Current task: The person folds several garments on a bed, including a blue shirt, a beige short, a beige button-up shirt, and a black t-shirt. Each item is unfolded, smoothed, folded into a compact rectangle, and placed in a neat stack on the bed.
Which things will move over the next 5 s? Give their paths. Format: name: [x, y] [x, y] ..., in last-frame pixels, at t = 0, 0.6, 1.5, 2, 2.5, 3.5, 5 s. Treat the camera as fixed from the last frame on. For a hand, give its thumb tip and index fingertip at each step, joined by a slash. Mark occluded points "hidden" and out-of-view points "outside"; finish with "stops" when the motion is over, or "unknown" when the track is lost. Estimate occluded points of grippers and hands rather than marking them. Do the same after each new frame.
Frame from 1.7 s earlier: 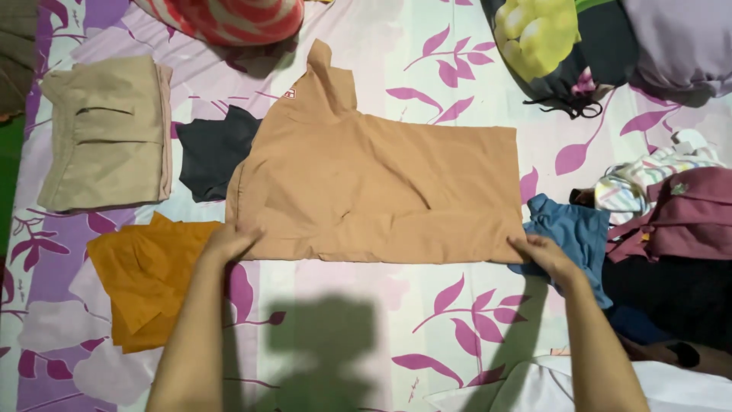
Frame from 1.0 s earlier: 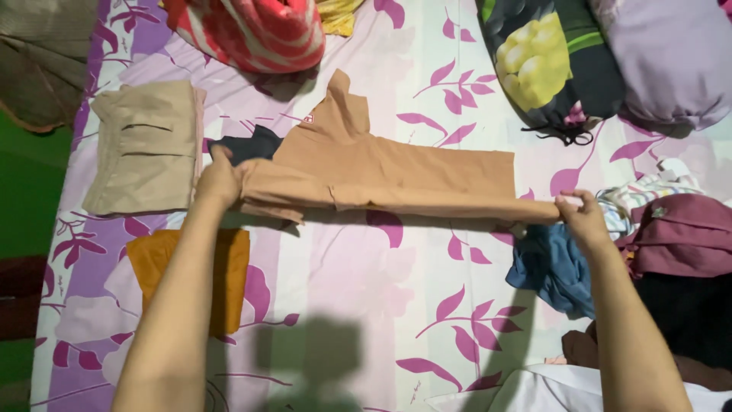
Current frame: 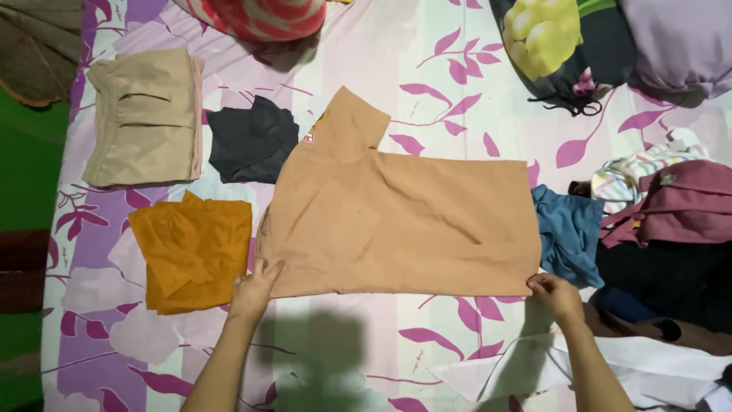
tan button-up shirt: [395, 223] [397, 222] [398, 214] [400, 222] [404, 217] [402, 211] [406, 225]
left hand: [262, 283]/[278, 261] [327, 245]/[323, 222] [310, 192]/[327, 207] [329, 270]/[325, 263] [319, 222]/[310, 214] [314, 142]/[311, 147] [315, 219]/[315, 194]
right hand: [529, 282]/[531, 278] [498, 238]/[506, 228] [364, 212]/[358, 204] [388, 260]/[385, 252] [425, 216]/[426, 204] [530, 171]/[536, 167] [353, 250]/[349, 240]

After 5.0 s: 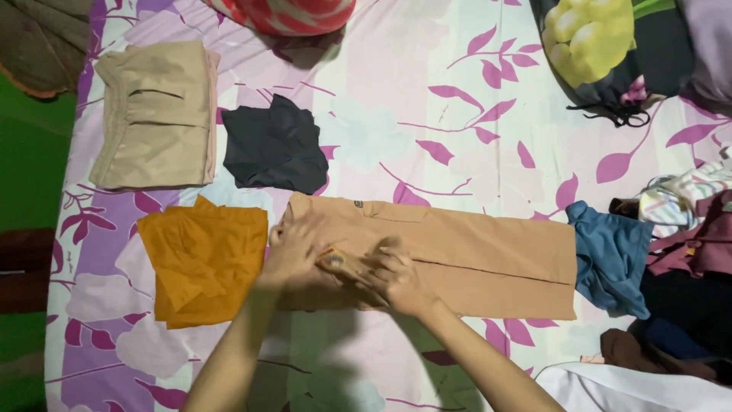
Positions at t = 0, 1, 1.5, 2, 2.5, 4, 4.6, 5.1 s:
tan button-up shirt: [426, 259] [412, 264] [415, 263] [374, 260] [355, 255] [365, 68] [271, 123] [265, 133]
left hand: [325, 247]/[325, 219] [324, 245]/[312, 227] [385, 262]/[371, 226] [292, 232]/[323, 220] [309, 253]/[301, 235] [279, 182]/[284, 182] [241, 184]/[260, 185] [312, 216]/[275, 201]
right hand: [367, 286]/[362, 274] [443, 255]/[454, 241] [544, 269]/[564, 280] [421, 249]/[441, 230] [425, 250]/[444, 246] [352, 27]/[366, 11] [272, 212]/[256, 184] [376, 255]/[377, 223]

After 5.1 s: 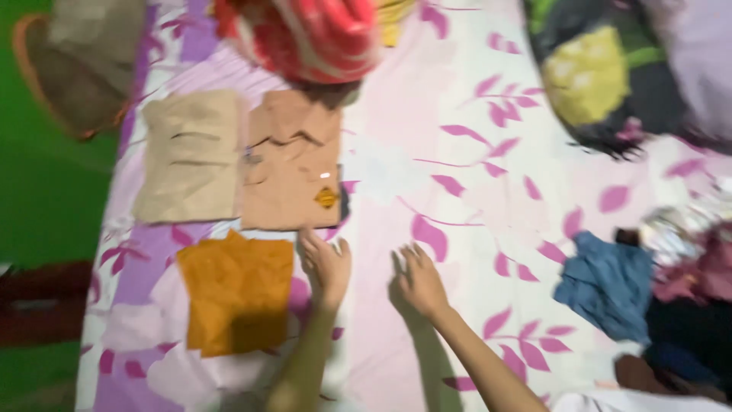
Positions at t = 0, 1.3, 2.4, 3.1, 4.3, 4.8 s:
black printed t-shirt: [692, 332] [692, 332] [712, 328] outside [461, 282] [373, 275]
white garment: [618, 404] outside outside stops
dark brown garment: [646, 375] outside outside stops
left hand: [343, 242]/[308, 227] outside [674, 356]/[657, 343] outside [405, 172]/[388, 165] [407, 187]/[392, 169]
right hand: [404, 280]/[405, 249] outside outside outside outside outside

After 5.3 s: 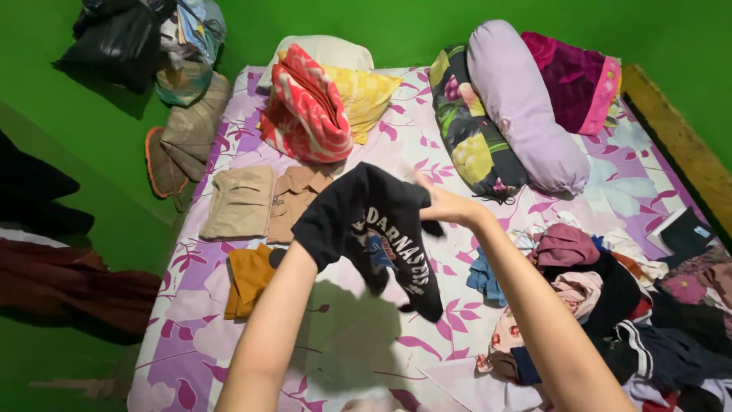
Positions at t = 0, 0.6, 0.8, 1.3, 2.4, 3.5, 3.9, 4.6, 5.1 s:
black printed t-shirt: [372, 229] [400, 220] [429, 207] [453, 198] [447, 156] [491, 219] [416, 223] [399, 236] [411, 242]
left hand: [356, 189]/[351, 176] [325, 160]/[326, 151] [326, 121]/[327, 111] [444, 138]/[444, 124] [388, 88]/[373, 77] [367, 126]/[371, 122] [317, 268]/[306, 258] [307, 321]/[302, 333] [283, 303]/[286, 308]
right hand: [410, 214]/[411, 161] [453, 154]/[438, 143] [456, 146]/[436, 128] [507, 145]/[505, 114] [598, 76]/[599, 64] [440, 235]/[434, 214] [342, 317]/[337, 302] [498, 283]/[505, 297] [538, 292]/[541, 301]

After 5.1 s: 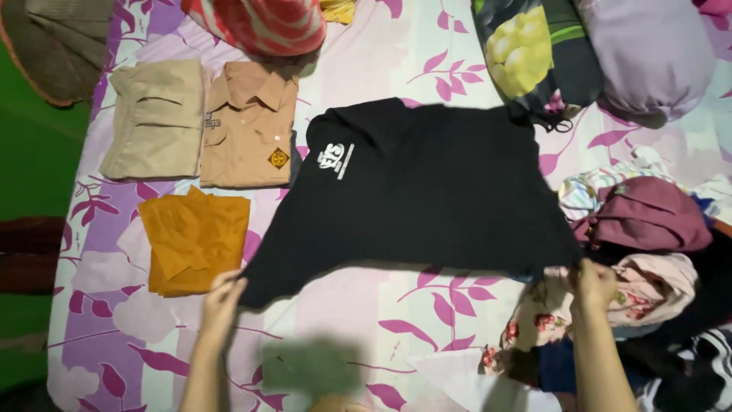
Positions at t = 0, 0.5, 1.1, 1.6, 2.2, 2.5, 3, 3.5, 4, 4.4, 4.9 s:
black printed t-shirt: [417, 195] [413, 213] [419, 213] [412, 218] [416, 215] [411, 195] [377, 164] outside [374, 183] [380, 220] [384, 207]
left hand: [243, 284]/[249, 288] [282, 284]/[269, 296] [341, 246]/[335, 240] [268, 273]/[271, 259] [253, 284]/[251, 280] [197, 223]/[194, 215] [127, 67]/[125, 58] outside [179, 292]/[176, 282] [240, 252]/[234, 257] [248, 232]/[229, 234]
right hand: [583, 259]/[584, 270] [524, 312]/[531, 296] [512, 283]/[519, 279] [541, 304]/[541, 308] [539, 335]/[537, 323] [615, 294]/[611, 275] [674, 121]/[672, 117] outside [554, 274]/[552, 262] [529, 298]/[528, 292] [509, 252]/[516, 254]

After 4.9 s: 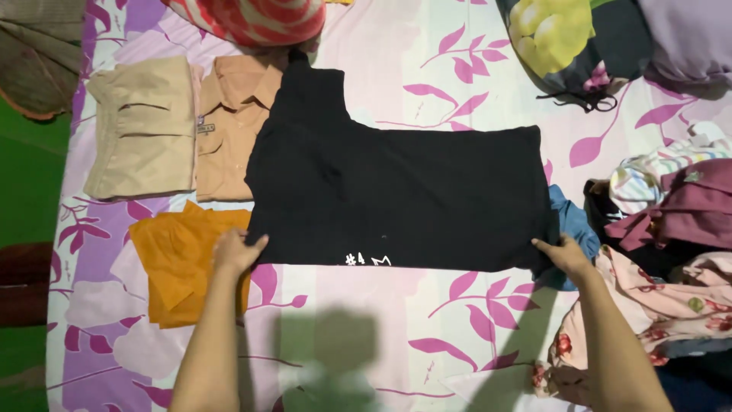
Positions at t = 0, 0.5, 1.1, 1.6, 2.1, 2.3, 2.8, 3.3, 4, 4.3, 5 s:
black printed t-shirt: [400, 197] [406, 199] [406, 99] [423, 108] [416, 66] [411, 143] [415, 207] [427, 203] [413, 194] [411, 197] [410, 203]
left hand: [264, 231]/[246, 234] [260, 262]/[249, 256] [115, 48]/[119, 58] [144, 22]/[142, 22] [93, 55]/[97, 59] [203, 192]/[206, 193] [267, 280]/[268, 271] [303, 163]/[293, 143] [293, 226]/[297, 217] [299, 151]/[289, 132] [283, 93]/[285, 93]
right hand: [534, 236]/[540, 237] [545, 282]/[551, 263] [704, 83]/[718, 76] [694, 52]/[699, 57] [722, 99]/[719, 103] [626, 186]/[629, 189] [577, 263]/[587, 253] [374, 179]/[382, 161] [374, 217]/[365, 210] [439, 172]/[426, 150] [535, 144]/[534, 135]

